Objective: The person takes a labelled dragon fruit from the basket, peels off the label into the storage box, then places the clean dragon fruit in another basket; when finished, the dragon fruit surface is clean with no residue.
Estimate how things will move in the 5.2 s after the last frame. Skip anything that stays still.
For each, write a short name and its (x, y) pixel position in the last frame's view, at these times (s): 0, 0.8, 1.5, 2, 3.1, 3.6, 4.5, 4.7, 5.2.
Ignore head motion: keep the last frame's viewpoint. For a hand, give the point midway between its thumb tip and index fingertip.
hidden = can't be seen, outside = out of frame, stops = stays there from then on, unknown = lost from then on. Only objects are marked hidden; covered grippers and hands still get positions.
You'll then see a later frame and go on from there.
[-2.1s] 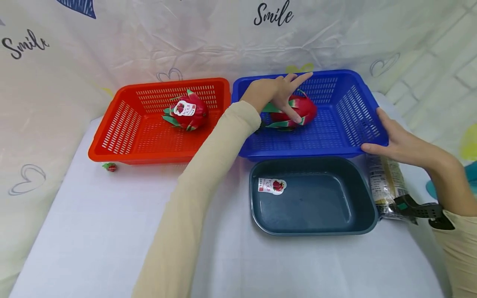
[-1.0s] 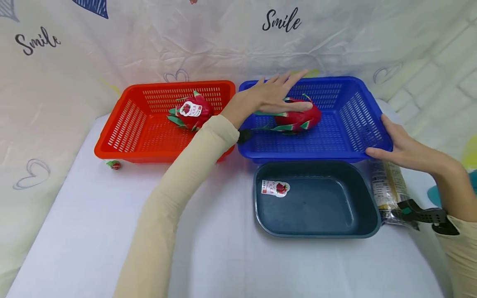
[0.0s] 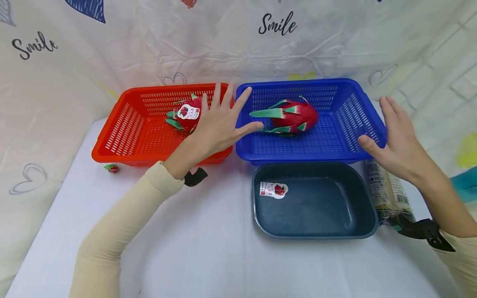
right hand: (379, 116) (330, 114) (264, 98) (217, 83) (186, 59) (183, 77) (179, 95) (180, 97) (179, 101)

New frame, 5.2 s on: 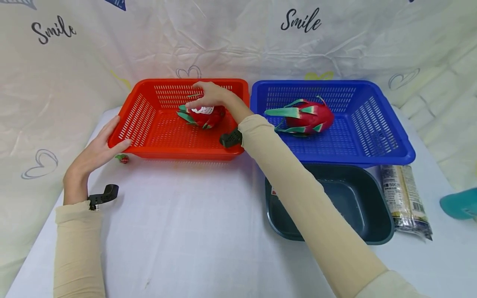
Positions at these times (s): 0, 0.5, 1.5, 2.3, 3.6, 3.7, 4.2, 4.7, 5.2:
red dragon fruit with green tips: (206, 114) (204, 115) (204, 114) (204, 114) (204, 113) (204, 113) (204, 113) (199, 110) (185, 101)
white dragon fruit label sticker: (203, 109) (201, 106) (199, 104) (200, 105) (201, 105) (200, 104) (200, 104) (197, 101) (181, 92)
right hand: (194, 96) (196, 100) (200, 103) (201, 104) (203, 105) (203, 105) (203, 104) (198, 101) (181, 91)

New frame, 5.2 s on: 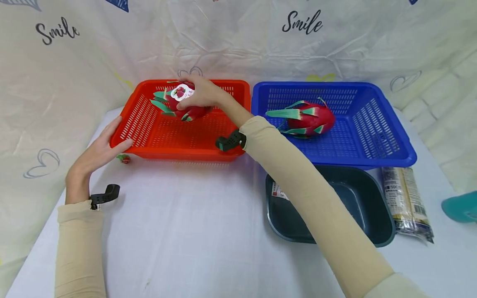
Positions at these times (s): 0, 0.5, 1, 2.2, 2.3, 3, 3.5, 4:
red dragon fruit with green tips: (186, 102) (175, 102) (183, 147) (210, 213) (210, 213) stops
white dragon fruit label sticker: (183, 93) (177, 92) (193, 141) (216, 208) (217, 209) (216, 209) stops
right hand: (182, 92) (173, 89) (184, 137) (211, 208) stops

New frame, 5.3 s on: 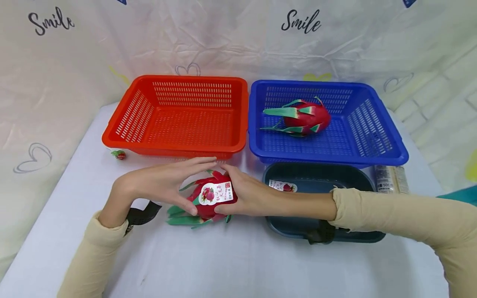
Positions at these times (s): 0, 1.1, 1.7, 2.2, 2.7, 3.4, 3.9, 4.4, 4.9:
left hand: (213, 188) (219, 195) (219, 196) (219, 197) (219, 200) stops
right hand: (222, 188) (235, 191) (219, 199) (217, 199) (218, 200) (220, 193) stops

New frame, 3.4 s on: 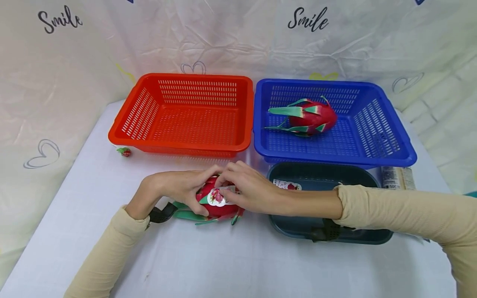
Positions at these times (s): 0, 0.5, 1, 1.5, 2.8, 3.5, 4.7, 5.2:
white dragon fruit label sticker: (219, 198) (222, 200) (223, 200) (225, 199) (279, 185) (301, 188) (321, 195) (319, 196)
right hand: (224, 192) (225, 191) (225, 192) (225, 190) (277, 178) (305, 184) (322, 190) (320, 192)

